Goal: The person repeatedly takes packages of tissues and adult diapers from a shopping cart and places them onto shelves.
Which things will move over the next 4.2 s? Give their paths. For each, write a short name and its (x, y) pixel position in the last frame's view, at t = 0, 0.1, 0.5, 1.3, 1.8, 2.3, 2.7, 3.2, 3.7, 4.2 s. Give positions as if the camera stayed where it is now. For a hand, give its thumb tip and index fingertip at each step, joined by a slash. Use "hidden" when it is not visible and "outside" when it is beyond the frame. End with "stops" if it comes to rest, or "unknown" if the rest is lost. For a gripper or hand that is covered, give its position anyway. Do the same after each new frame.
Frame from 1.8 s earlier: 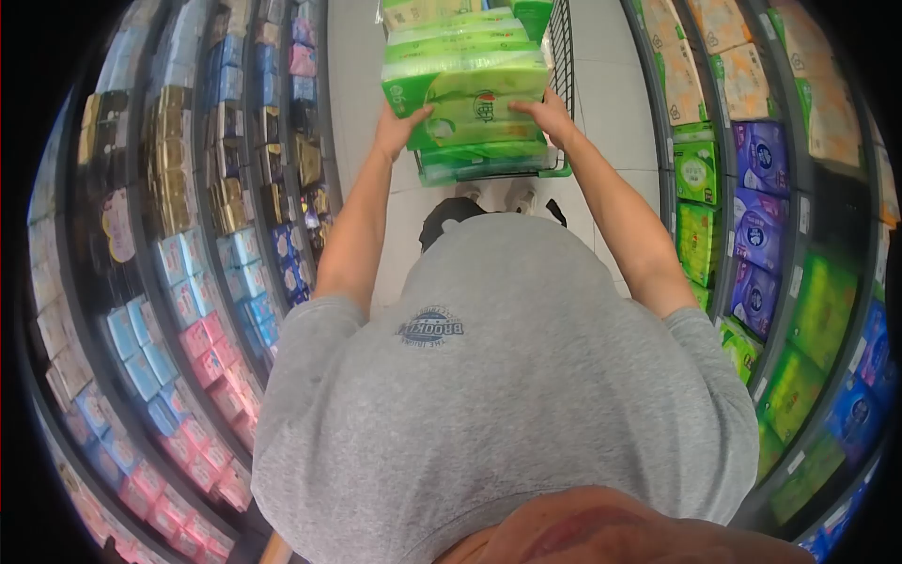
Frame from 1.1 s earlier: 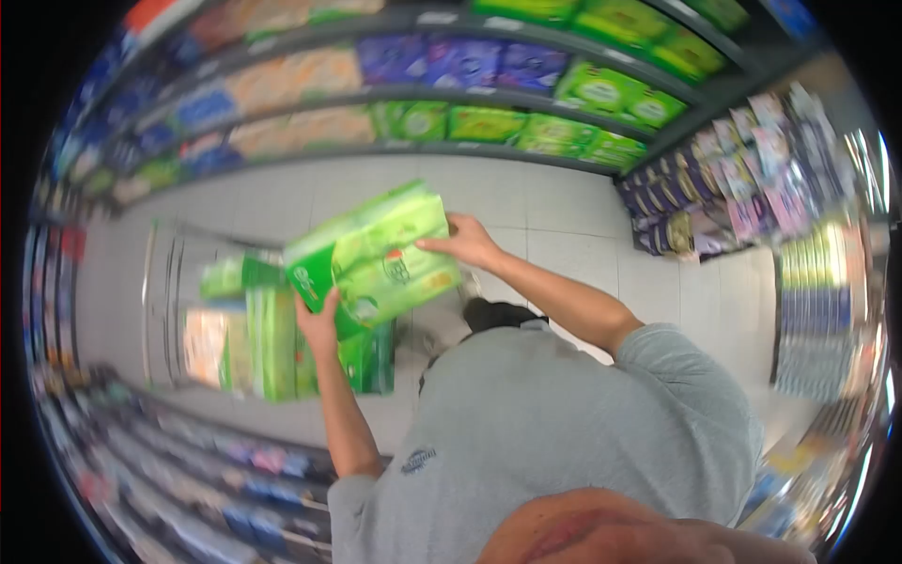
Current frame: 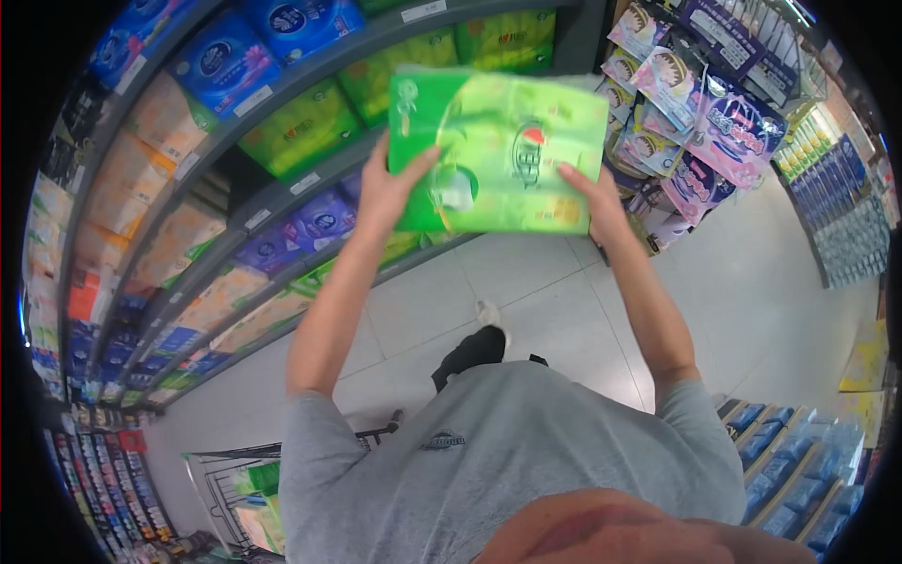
green tissue multipack: (496, 152) (493, 98) outside outside outside outside outside outside outside hidden
left hand: (432, 152)/(401, 132) (432, 97)/(404, 78) outside outside outside outside outside (494, 165)/(486, 156) (411, 304)/(414, 307) (441, 343)/(438, 343)
right hand: (563, 166)/(561, 151) (558, 116)/(562, 95) outside outside outside outside outside (538, 138)/(537, 137) (596, 263)/(601, 271) (544, 260)/(543, 262)

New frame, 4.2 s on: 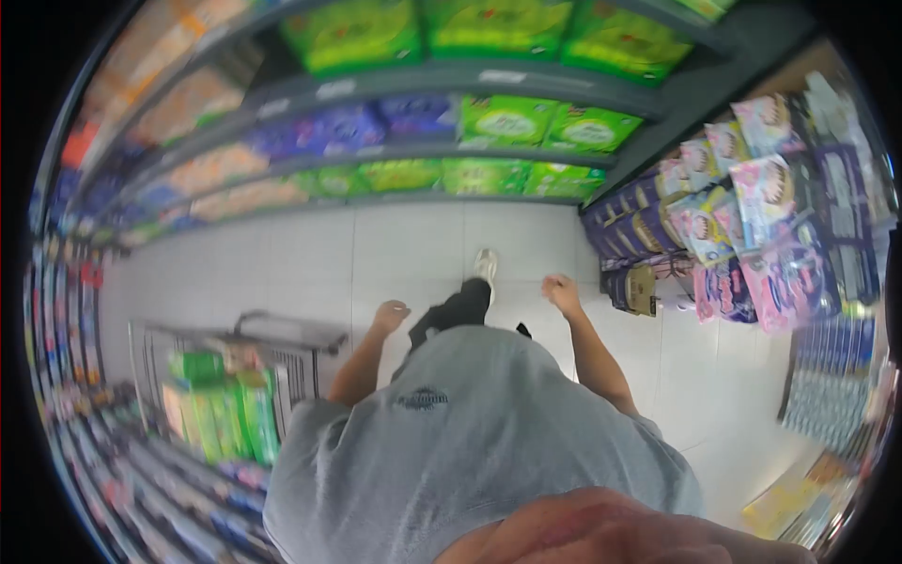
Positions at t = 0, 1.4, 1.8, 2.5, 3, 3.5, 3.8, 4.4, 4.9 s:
green tissue multipack: (233, 420) (233, 420) (233, 420) (225, 415) (209, 430) (249, 401) (330, 357) (492, 212) outside
left hand: (407, 310)/(405, 308) (313, 474)/(312, 476) (237, 464)/(232, 464) (222, 450)/(218, 449) (198, 467)/(198, 466) (204, 419)/(207, 411) (269, 357)/(277, 346) (428, 185)/(420, 157) outside
right hand: (545, 282)/(543, 282) (389, 356)/(395, 357) (247, 396)/(245, 385) (209, 409)/(208, 396) (186, 418)/(191, 404) (235, 395)/(257, 374) (339, 358)/(360, 350) (546, 242)/(571, 216) outside

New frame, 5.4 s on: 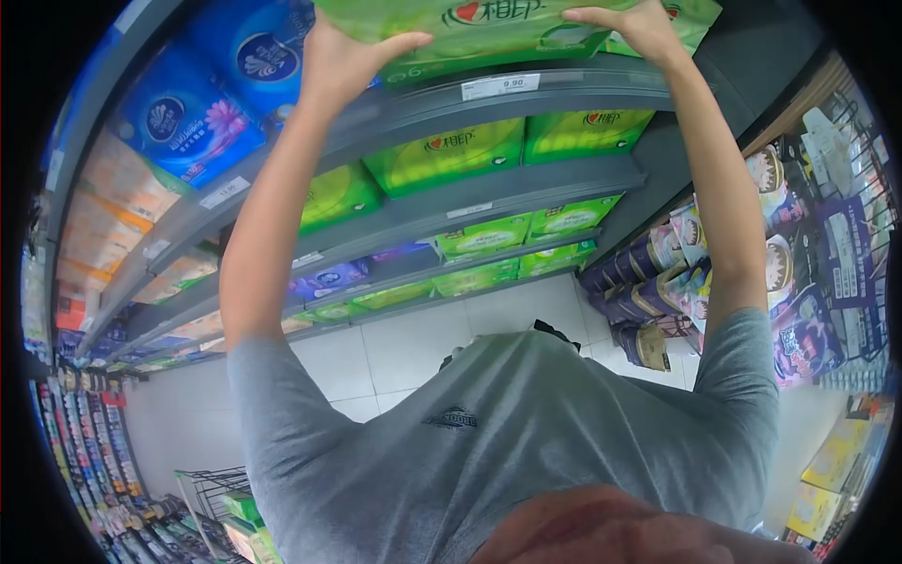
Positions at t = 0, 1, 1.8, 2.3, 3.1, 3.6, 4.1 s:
green tissue multipack: (486, 25) (485, 2) (489, 10) (489, 39) (489, 39) hidden hidden
left hand: (427, 32)/outside (425, 33)/(381, 12) (459, 43)/(448, 16) (490, 113)/(484, 94) (396, 387)/(399, 386) (404, 469)/(403, 471) (401, 548)/(402, 548)
right hand: (571, 10)/outside (557, 12)/outside (545, 32)/(549, 5) (527, 76)/(534, 56) (565, 361)/(571, 363) (521, 411)/(521, 410) (511, 419)/(516, 422)

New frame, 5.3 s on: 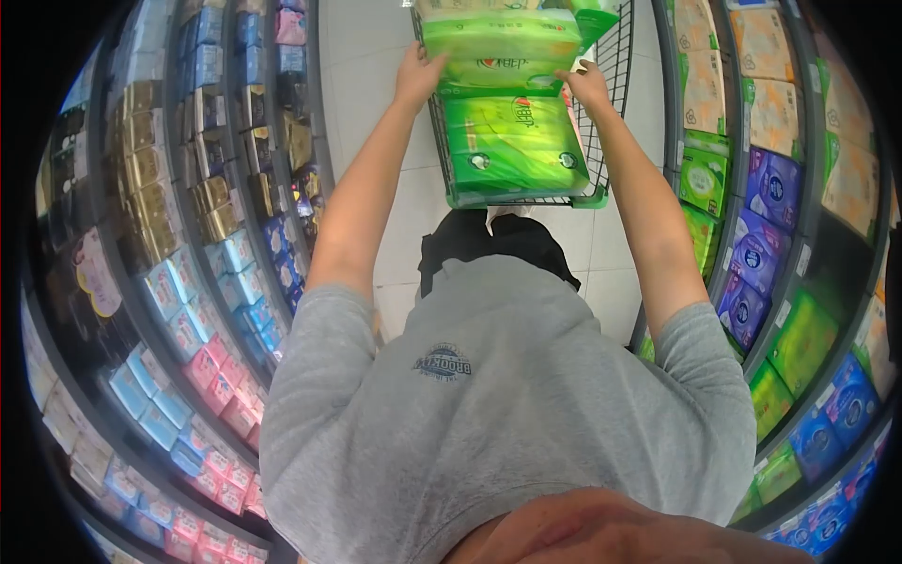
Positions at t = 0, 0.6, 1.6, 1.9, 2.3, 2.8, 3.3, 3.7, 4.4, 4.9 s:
green tissue multipack: (499, 54) (502, 55) (572, 121) (635, 237) (654, 354) (646, 454) (700, 499) (723, 517) (731, 517) (728, 508)
left hand: (449, 51)/(424, 39) (434, 57)/(427, 42) (522, 57)/(516, 44) (642, 188)/(631, 163) (687, 346)/(688, 322) (679, 458)/(685, 440) (717, 500)/(732, 494) (735, 516)/(748, 517) (735, 522)/(752, 532) (731, 512)/(747, 524)
right hand: (556, 69)/(579, 62) (549, 66)/(556, 57) (661, 153)/(657, 140) (684, 290)/(676, 273) (663, 408)/(661, 391) (635, 489)/(634, 477) (679, 520)/(683, 523) (701, 533)/(705, 536) (715, 532)/(721, 537) (713, 522)/(719, 527)

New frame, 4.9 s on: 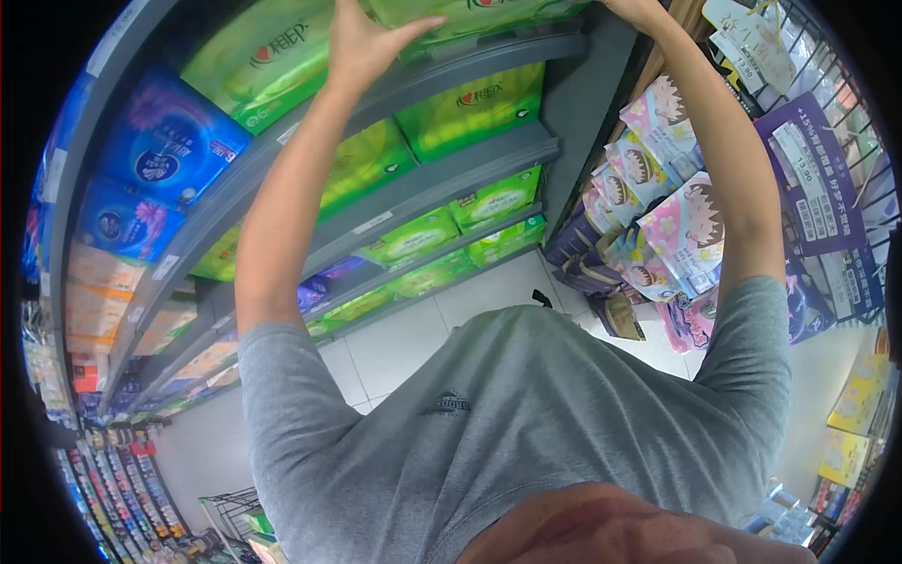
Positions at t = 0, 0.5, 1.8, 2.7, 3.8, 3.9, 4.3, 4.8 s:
left hand: (438, 16)/outside (435, 1)/outside (418, 384)/(410, 374) (395, 397)/(390, 387) (390, 554)/(390, 551) (408, 560)/(411, 559) outside (277, 555)/(277, 553)
right hand: outside outside (561, 339)/(566, 331) (430, 339)/(431, 336) (376, 456)/(378, 455) (384, 474)/(388, 473) (365, 491)/(366, 483) (284, 537)/(275, 524)

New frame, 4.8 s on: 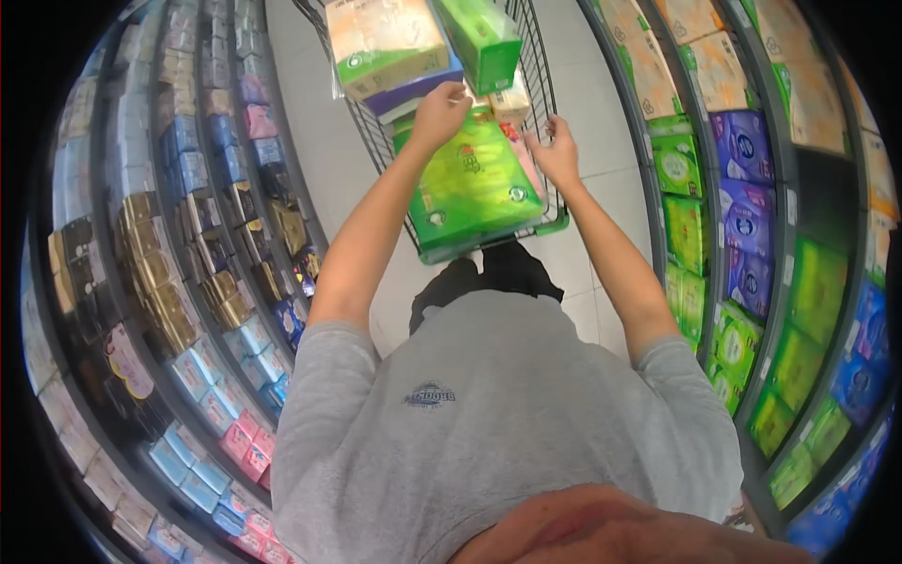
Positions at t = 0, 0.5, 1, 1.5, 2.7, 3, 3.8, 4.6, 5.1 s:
green tissue multipack: (478, 39) (480, 30) (475, 37) (523, 24) (644, 389) (638, 434) (785, 474) (812, 449) (816, 438)
left hand: (470, 98)/(462, 88) outside outside outside (664, 390)/(674, 358) (664, 434)/(670, 419) (794, 476)/(814, 468) (822, 450)/(834, 450) (819, 439)/(829, 436)
right hand: (527, 134)/(552, 117) (472, 64)/(529, 46) (479, 71)/(520, 57) (540, 73)/(582, 57) (655, 450)/(653, 430) (641, 481)/(642, 467) (767, 509)/(771, 503) (803, 478)/(809, 478) (800, 470)/(806, 470)

